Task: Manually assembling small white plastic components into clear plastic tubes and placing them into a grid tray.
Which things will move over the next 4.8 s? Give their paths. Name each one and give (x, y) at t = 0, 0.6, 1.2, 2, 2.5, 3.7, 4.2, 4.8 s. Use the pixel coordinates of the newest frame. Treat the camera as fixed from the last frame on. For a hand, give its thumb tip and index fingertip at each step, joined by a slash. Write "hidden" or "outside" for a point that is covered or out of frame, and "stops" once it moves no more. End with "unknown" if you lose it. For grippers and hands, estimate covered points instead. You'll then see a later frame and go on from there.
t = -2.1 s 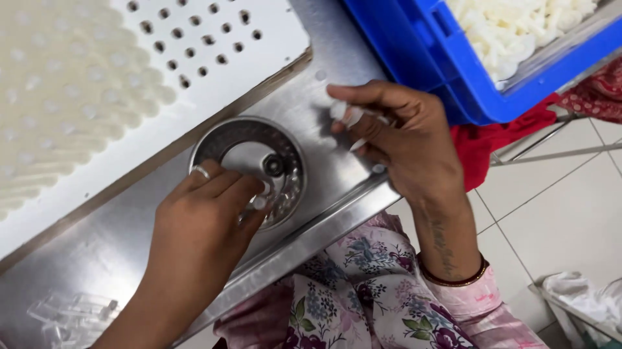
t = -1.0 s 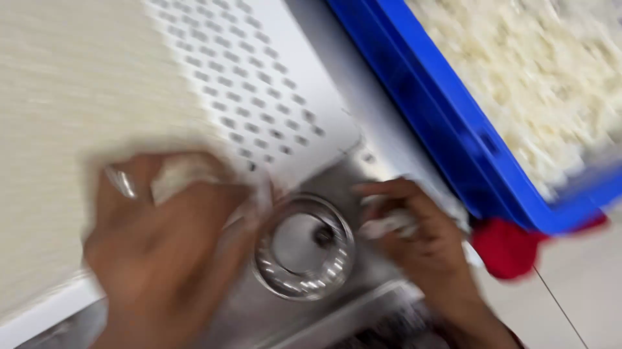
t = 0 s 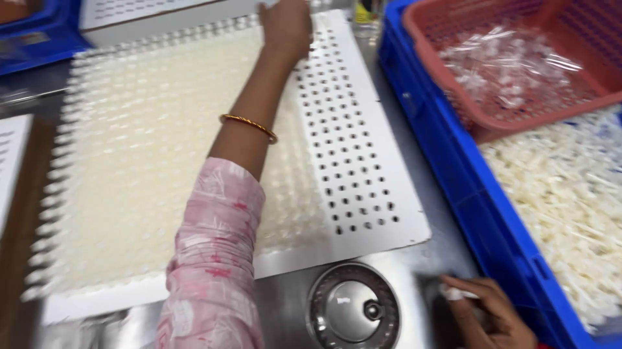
clear plastic tube: hidden hidden outside (376, 308) outside hidden hidden hidden
white plastic applicator cap: (455, 294) (428, 287) (434, 288) (424, 316) outside hidden hidden hidden
white plastic applicator cap: hidden (460, 304) (467, 306) (480, 341) hidden (439, 309) (426, 307) (423, 313)
left hand: (307, 33)/(308, 20) outside/(150, 329) outside/(217, 341) (375, 327)/(375, 311) outside/(374, 342) (283, 182)/(286, 152) outside outside
right hand: (455, 297)/(452, 281) (424, 291)/(426, 280) (432, 287)/(433, 279) (428, 327)/(437, 307) outside (442, 315)/(435, 296) (427, 306)/(437, 300) (421, 311)/(427, 306)

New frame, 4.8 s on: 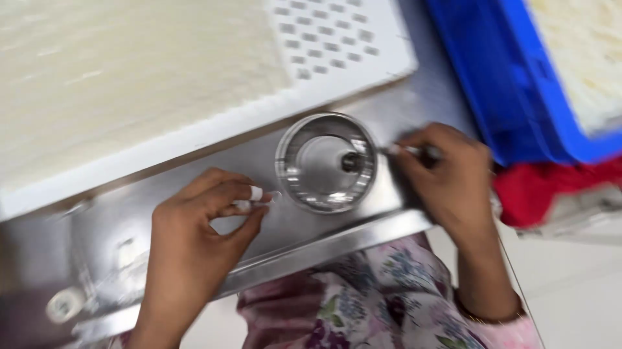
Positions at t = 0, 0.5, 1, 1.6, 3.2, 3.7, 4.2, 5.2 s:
clear plastic tube: (259, 201) (347, 158) (336, 215) (350, 91) hidden hidden hidden hidden
clear plastic tube: hidden hidden hidden hidden (66, 223) (75, 226) (301, 210) (354, 201)
white plastic applicator cap: (400, 150) (405, 158) (419, 185) hidden hidden hidden hidden hidden
left hand: (260, 211)/(260, 192) (345, 176)/(345, 160) (318, 210)/(317, 200) (357, 95)/(340, 86) (68, 225)/(59, 213) (90, 230)/(65, 213) (306, 222)/(306, 205) (355, 214)/(354, 193)
right hand: (398, 149)/(404, 142) (403, 163)/(412, 145) (418, 197)/(436, 183) (524, 117)/(524, 86) unknown

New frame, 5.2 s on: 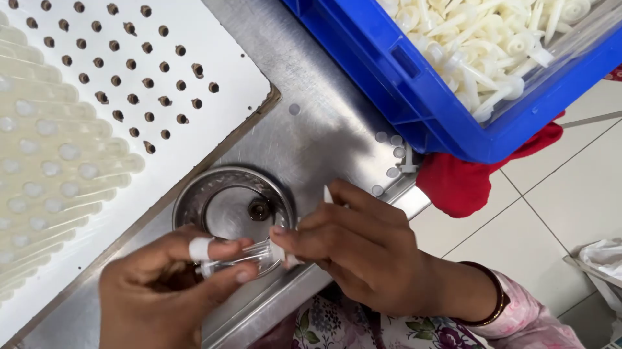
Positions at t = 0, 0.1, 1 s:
white plastic applicator cap: (328, 196) (314, 186) (354, 162)
left hand: (246, 274)/(237, 251) (250, 268)/(238, 245) outside
right hand: (301, 245)/(281, 235) (291, 243)/(275, 230) (367, 166)/(342, 144)

